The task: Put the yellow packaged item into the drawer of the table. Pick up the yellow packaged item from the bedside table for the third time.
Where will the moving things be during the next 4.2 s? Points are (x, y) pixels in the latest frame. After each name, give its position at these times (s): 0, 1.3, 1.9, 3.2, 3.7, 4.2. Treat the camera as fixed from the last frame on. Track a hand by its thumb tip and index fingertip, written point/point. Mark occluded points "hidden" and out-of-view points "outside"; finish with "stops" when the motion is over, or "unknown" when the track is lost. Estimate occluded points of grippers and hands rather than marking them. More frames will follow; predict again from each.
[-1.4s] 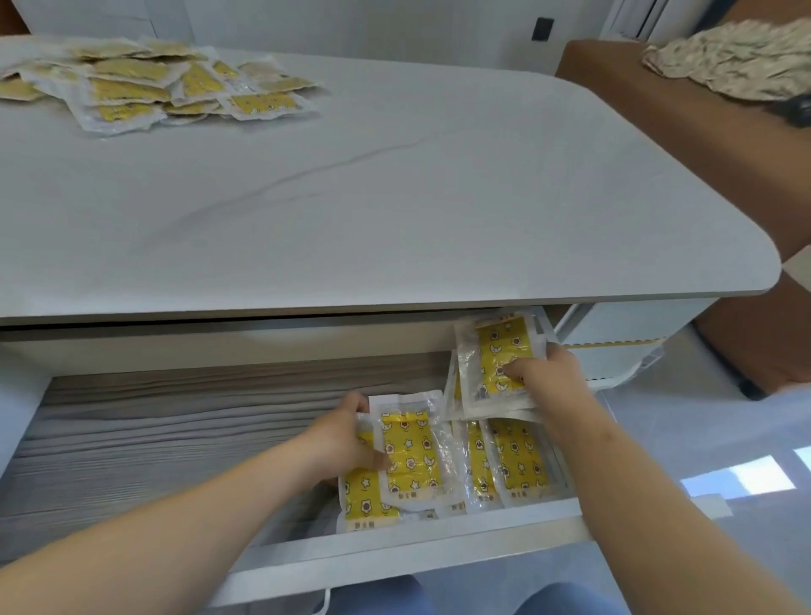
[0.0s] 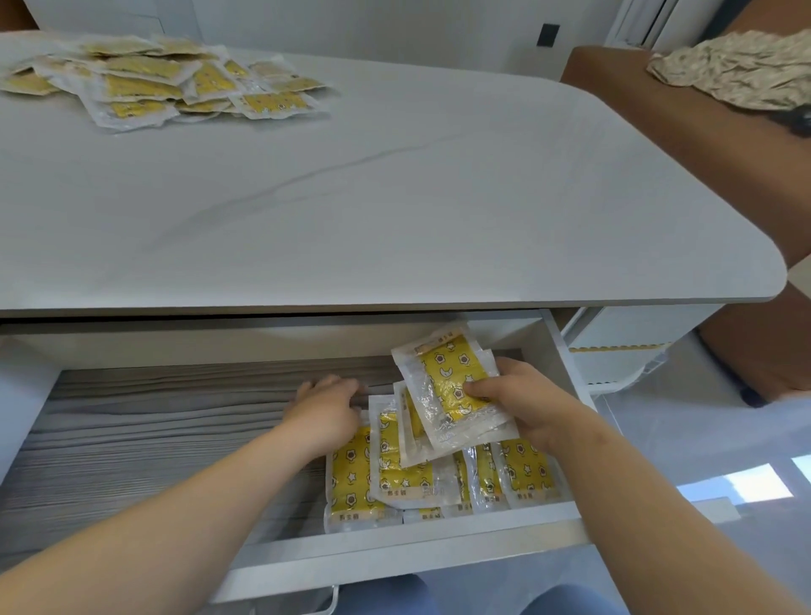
small stack of yellow packets: (384, 463) (288, 463) (284, 487) (284, 475) (284, 475) hidden
small stack of yellow packets: (451, 383) (368, 454) (370, 462) (434, 165) hidden hidden
left hand: (354, 393)/(363, 372) (298, 472)/(300, 396) (342, 455)/(352, 394) outside unknown
right hand: (460, 392)/(457, 377) (385, 405)/(409, 400) (387, 446)/(385, 380) (498, 15)/(497, 44) unknown

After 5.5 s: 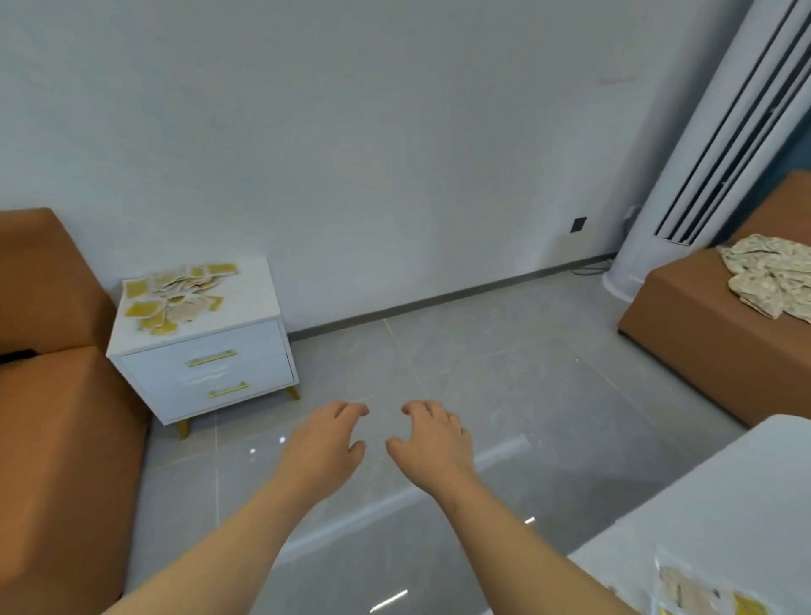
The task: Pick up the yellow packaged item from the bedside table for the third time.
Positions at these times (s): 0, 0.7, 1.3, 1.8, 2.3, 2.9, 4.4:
small stack of yellow packets: (143, 309) (143, 309) (143, 309) (143, 309) (160, 305) (192, 302) (195, 297)
yellow packet with clear edges: hidden (193, 310) (193, 310) (193, 310) (202, 307) (235, 282) (234, 295)
left hand: (365, 432)/(369, 398) (243, 263)/(248, 256) (181, 281)/(188, 282) (173, 308)/(140, 304) (162, 306)/(160, 297) (188, 304)/(190, 307) (178, 302)/(176, 296)
right hand: (390, 434)/(402, 402) (261, 262)/(271, 258) (211, 274)/(223, 277) (178, 308)/(209, 292) (197, 301)/(208, 301) (238, 277)/(236, 280) (224, 291)/(229, 291)

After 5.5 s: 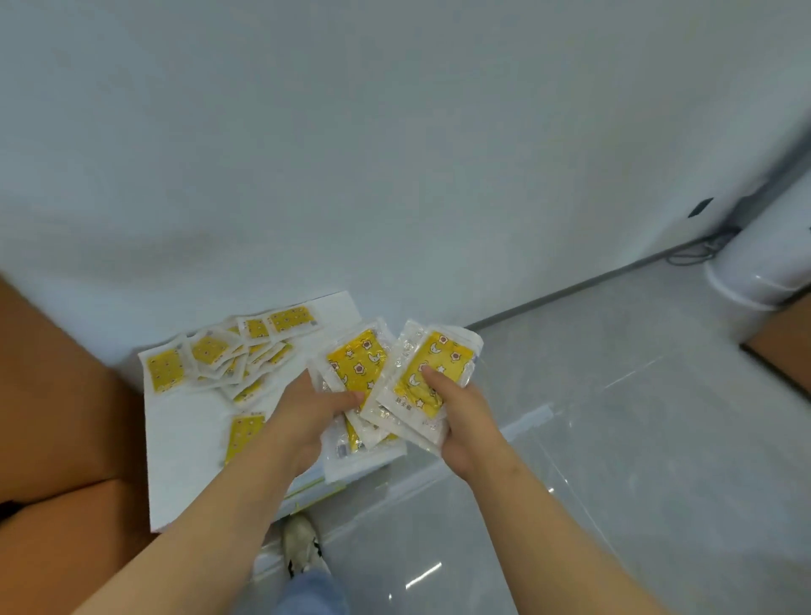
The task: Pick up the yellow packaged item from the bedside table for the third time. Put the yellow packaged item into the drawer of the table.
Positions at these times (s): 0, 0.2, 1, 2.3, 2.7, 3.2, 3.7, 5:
small stack of yellow packets: (359, 378) (459, 497) hidden hidden hidden hidden hidden outside
yellow packet with clear edges: (432, 374) (554, 513) hidden hidden hidden hidden hidden outside
left hand: (365, 403)/(361, 371) (460, 508)/(461, 473) unknown
right hand: (415, 371)/(413, 361) (526, 499)/(520, 479) unknown

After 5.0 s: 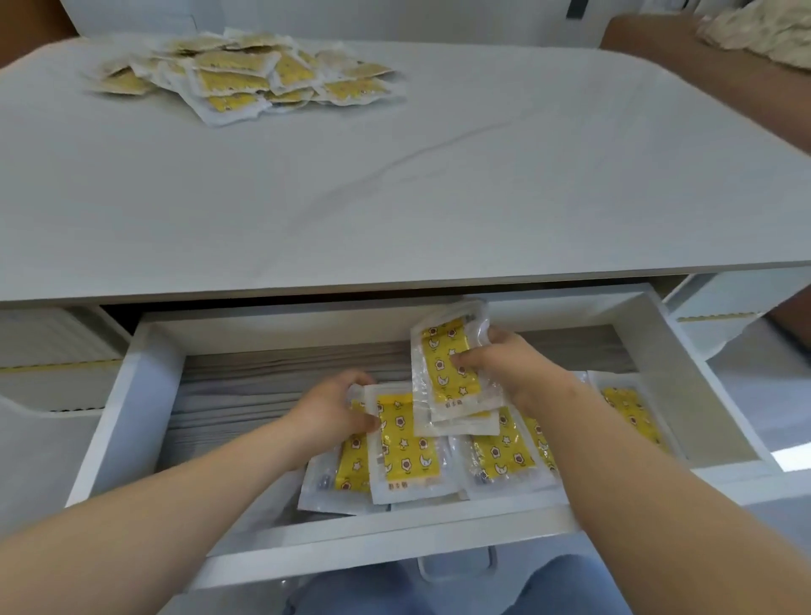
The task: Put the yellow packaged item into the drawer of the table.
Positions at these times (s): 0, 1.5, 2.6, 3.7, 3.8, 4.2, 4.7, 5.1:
small stack of yellow packets: (393, 444) (390, 449) (281, 414) (360, 450) (363, 453) (376, 449) (382, 464) (373, 459)
yellow packet with clear edges: (451, 363) (431, 359) (440, 348) (443, 349) (444, 349) (450, 348) (463, 357) (399, 349)
left hand: (384, 421)/(378, 388) (354, 413)/(364, 401) (263, 371)/(264, 350) (359, 389)/(371, 352) (373, 392)/(384, 368) (360, 389)/(365, 387) (393, 402)/(405, 411) (359, 346)/(355, 315)
right hand: (444, 361)/(458, 340) (429, 353)/(436, 339) (438, 343)/(449, 331) (442, 345)/(451, 329) (444, 346)/(452, 331) (446, 343)/(457, 329) (461, 347)/(472, 333) (400, 346)/(403, 334)

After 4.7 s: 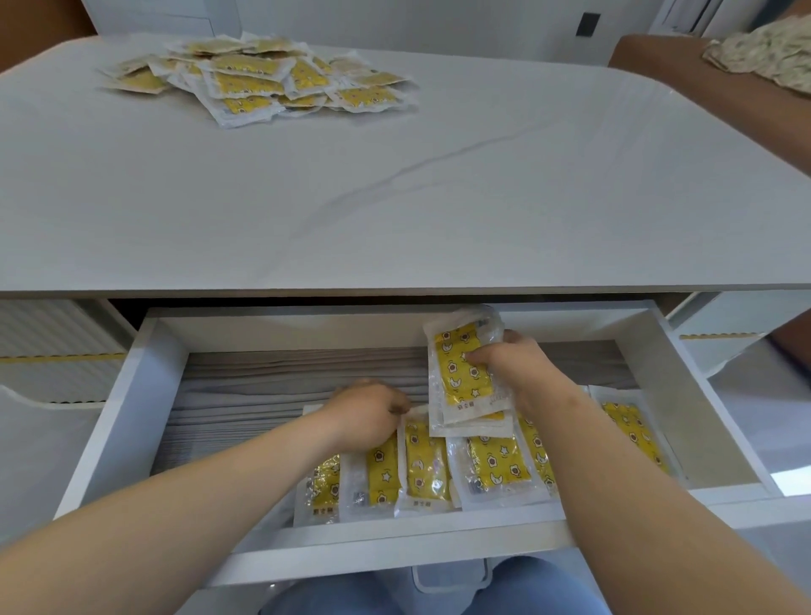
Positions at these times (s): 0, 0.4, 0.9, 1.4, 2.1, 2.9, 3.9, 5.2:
yellow packet with clear edges: (464, 365) (400, 354) (322, 375) (376, 366) (308, 393) (297, 463) (313, 479) (311, 479)
yellow packet with clear edges: hidden (382, 404) (260, 411) (248, 466) (287, 483) (244, 477) (273, 484) (273, 484)
left hand: (393, 408)/(403, 417) (361, 350)/(358, 318) (259, 378)/(274, 354) (235, 427)/(250, 374) (301, 361)/(306, 336) (267, 423)/(281, 401) (362, 414)/(375, 390) (354, 387)/(355, 374)
right hand: (463, 355)/(474, 341) (402, 351)/(406, 340) (365, 352)/(354, 343) (395, 340)/(389, 330) (348, 355)/(334, 357) (376, 370)/(367, 371) (443, 422)/(426, 386) (490, 401)/(466, 388)

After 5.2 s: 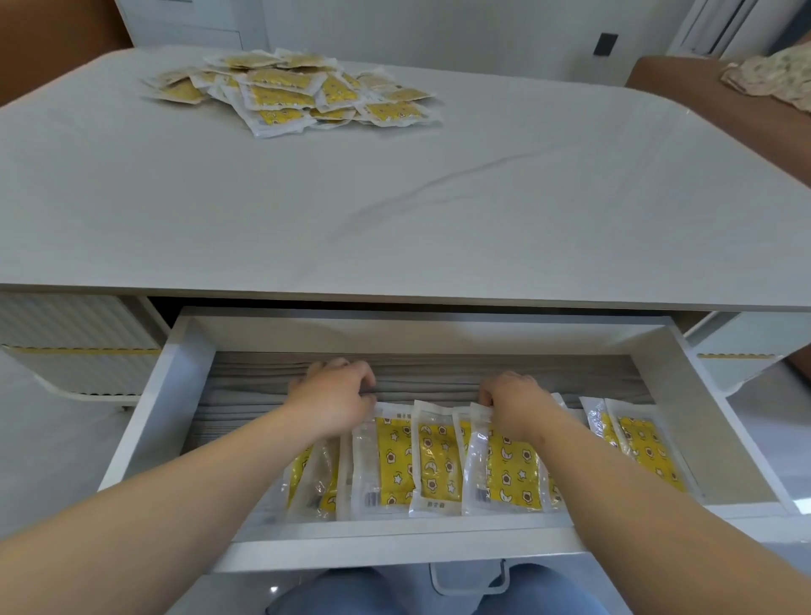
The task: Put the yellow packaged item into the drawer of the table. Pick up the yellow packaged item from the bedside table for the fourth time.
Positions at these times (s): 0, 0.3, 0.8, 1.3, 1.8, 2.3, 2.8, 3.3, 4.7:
small stack of yellow packets: (390, 462) (390, 462) (390, 462) (404, 459) (415, 463) (429, 428) (429, 428) hidden hidden
yellow packet with clear edges: (329, 479) (321, 475) (337, 471) (354, 483) (369, 479) (377, 439) (377, 439) hidden hidden
yellow packet with clear edges: (298, 474) (297, 468) (327, 481) (339, 487) (339, 487) (339, 487) (339, 487) hidden hidden
left hand: (374, 392)/(375, 379) (338, 423)/(328, 407) (342, 396)/(344, 393) (386, 420)/(380, 417) (390, 429)/(397, 399) (361, 394)/(370, 374) outside unknown
right hand: (506, 412)/(481, 397) (479, 416)/(462, 399) (426, 437)/(417, 392) (408, 470)/(405, 392) (412, 442)/(410, 392) (440, 405)/(444, 378) unknown

